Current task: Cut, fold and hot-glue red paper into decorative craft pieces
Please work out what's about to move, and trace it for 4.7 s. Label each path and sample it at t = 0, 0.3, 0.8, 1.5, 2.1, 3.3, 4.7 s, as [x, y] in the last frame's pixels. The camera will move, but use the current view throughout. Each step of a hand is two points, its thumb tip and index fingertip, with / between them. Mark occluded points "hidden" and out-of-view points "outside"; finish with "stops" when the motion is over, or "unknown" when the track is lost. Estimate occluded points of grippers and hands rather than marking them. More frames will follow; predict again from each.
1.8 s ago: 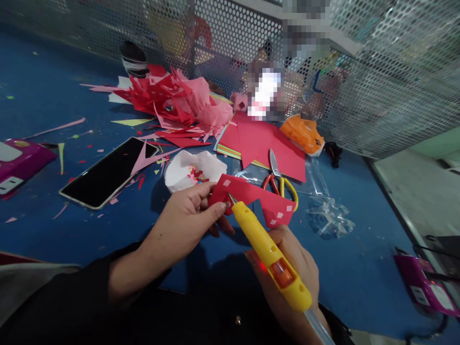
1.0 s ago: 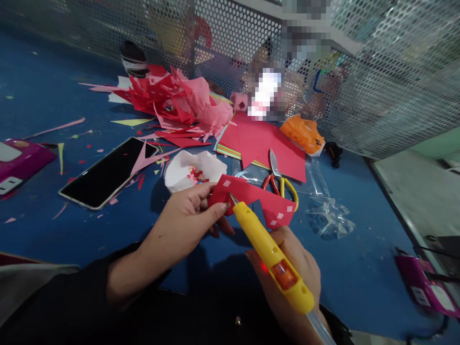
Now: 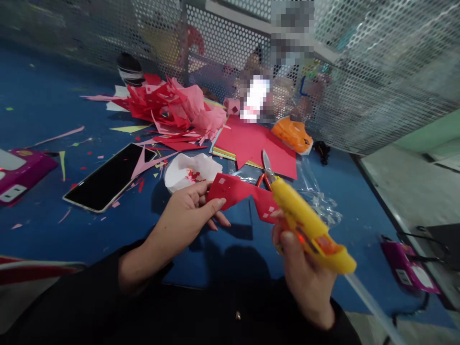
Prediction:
yellow hot glue gun: [310, 228] [353, 197] [328, 201] [332, 203] stops
red glasses-shaped paper cutout: [246, 193] [249, 193] [250, 202] [236, 214] [229, 227] [229, 229] [256, 209]
left hand: [231, 197]/[231, 190] [232, 198]/[230, 192] [233, 206]/[228, 194] [217, 219]/[221, 201] [203, 224]/[211, 228] [203, 227]/[214, 228] [249, 206]/[244, 198]
right hand: [280, 226]/[277, 216] [337, 207]/[350, 196] [332, 212]/[327, 202] [250, 214]/[242, 205] [199, 166]/[201, 174] [196, 166]/[195, 172] [255, 202]/[252, 206]

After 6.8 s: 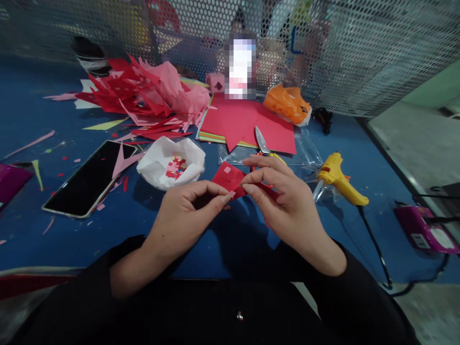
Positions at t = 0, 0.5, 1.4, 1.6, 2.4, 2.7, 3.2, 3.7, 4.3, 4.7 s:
red glasses-shaped paper cutout: [236, 181] [233, 178] [234, 192] [232, 194] [234, 195] [233, 196] [233, 198] [231, 198] [233, 197] [235, 192]
left hand: [233, 196]/[235, 199] [232, 199]/[234, 202] [231, 191]/[227, 183] [231, 193]/[231, 198] [232, 195]/[231, 205] [232, 192]/[229, 202] [233, 190]/[228, 204] [225, 179]/[230, 204] [232, 189]/[227, 205] [238, 201]/[233, 202]
right hand: [249, 184]/[242, 188] [239, 194]/[238, 199] [246, 188]/[245, 194] [242, 190]/[244, 199] [237, 194]/[239, 200] [244, 189]/[242, 181] [242, 192]/[239, 184] [241, 191]/[239, 182] [242, 191]/[239, 183] [243, 187]/[241, 180]

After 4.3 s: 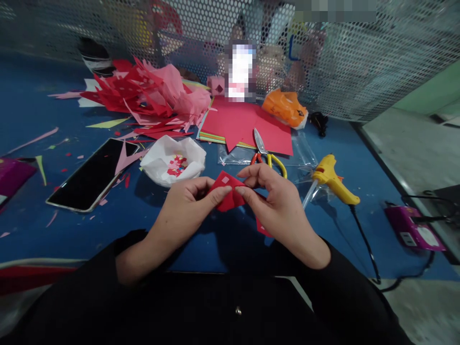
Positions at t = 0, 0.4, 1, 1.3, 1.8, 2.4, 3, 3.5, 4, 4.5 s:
yellow hot glue gun: [331, 178] [331, 178] [325, 173] [326, 171] [329, 208] [257, 224] [258, 224] stops
red glasses-shaped paper cutout: [232, 193] [234, 189] [251, 190] [245, 187] [238, 173] [235, 169] stops
small pink paper diamond: [227, 189] [227, 187] [219, 178] [214, 177] [211, 169] stops
left hand: [232, 185]/[227, 201] [237, 197]/[232, 198] [227, 190]/[220, 192] [223, 187]/[221, 192] [217, 181]/[219, 186] [215, 181]/[214, 181] stops
right hand: [241, 187]/[238, 180] [242, 183]/[240, 177] [338, 183]/[333, 180] [327, 183]/[329, 181] [292, 214]/[283, 199] [240, 221]/[243, 221] [244, 220]/[246, 223] stops

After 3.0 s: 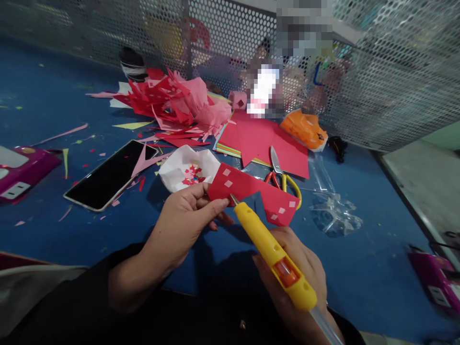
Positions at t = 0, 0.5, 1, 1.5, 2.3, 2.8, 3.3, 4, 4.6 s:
yellow hot glue gun: [274, 255] [276, 257] [278, 256] [278, 257] [278, 257] [280, 249] [318, 245] [342, 202] [346, 201]
red glasses-shaped paper cutout: [254, 190] [255, 190] [255, 190] [255, 189] [254, 189] [254, 192] [248, 185] [260, 209] [252, 230]
small pink paper diamond: [228, 184] [229, 185] [229, 184] [229, 184] [228, 183] [230, 185] [227, 180] [232, 198] [230, 218]
left hand: [233, 200]/[231, 198] [233, 200]/[233, 197] [234, 201]/[232, 199] [233, 201]/[232, 197] [234, 199]/[232, 198] [236, 202]/[230, 200] [232, 197]/[226, 195] [237, 217]/[231, 213] [233, 235]/[227, 231]
right hand: [259, 248]/[261, 251] [259, 248]/[262, 252] [260, 249]/[262, 252] [259, 248]/[262, 252] [259, 249]/[262, 254] [264, 246]/[266, 250] [296, 255]/[283, 246] [349, 216]/[342, 206] [229, 173]/[220, 168]

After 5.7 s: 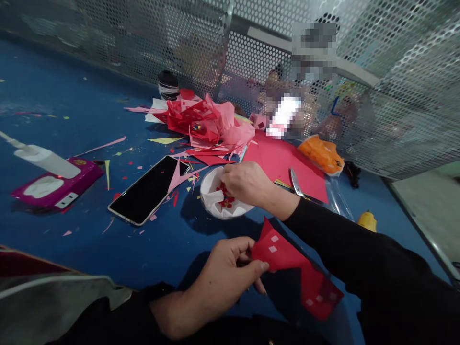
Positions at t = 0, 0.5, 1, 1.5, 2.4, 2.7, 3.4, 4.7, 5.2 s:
red glasses-shaped paper cutout: [296, 263] [292, 257] [306, 222] [309, 220] [315, 220] [310, 217] [305, 213] stops
small pink paper diamond: [272, 249] [265, 238] [281, 211] [302, 212] [310, 213] [303, 214] [299, 212] stops
small pink paper diamond: hidden [243, 178] [338, 213] [315, 225] [318, 227] [316, 226] [301, 225] [302, 229] [303, 229]
left hand: [269, 264]/[265, 269] [269, 257]/[264, 252] [292, 231]/[276, 226] [306, 230]/[292, 222] [310, 235]/[298, 231] [309, 236]/[302, 235] [309, 233]/[301, 231] [306, 231]/[297, 232] [308, 232]/[297, 232]
right hand: [229, 180]/[227, 186] [246, 180]/[242, 183] [346, 218]/[332, 215] [319, 225]/[311, 226] [323, 222]/[317, 224] [319, 222]/[316, 226] [306, 226]/[302, 230] [310, 226]/[307, 233] [310, 227]/[308, 235]

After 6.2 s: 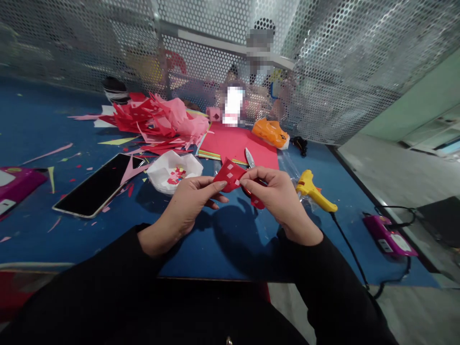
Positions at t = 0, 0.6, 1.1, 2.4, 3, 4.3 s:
red glasses-shaped paper cutout: [235, 176] [233, 174] [232, 174] [231, 180] [232, 180] [245, 187]
right hand: [242, 181]/[241, 185] [238, 181]/[237, 185] [236, 182]/[236, 188] [242, 178]/[239, 173] [242, 178]/[239, 174] [283, 153]/[278, 176]

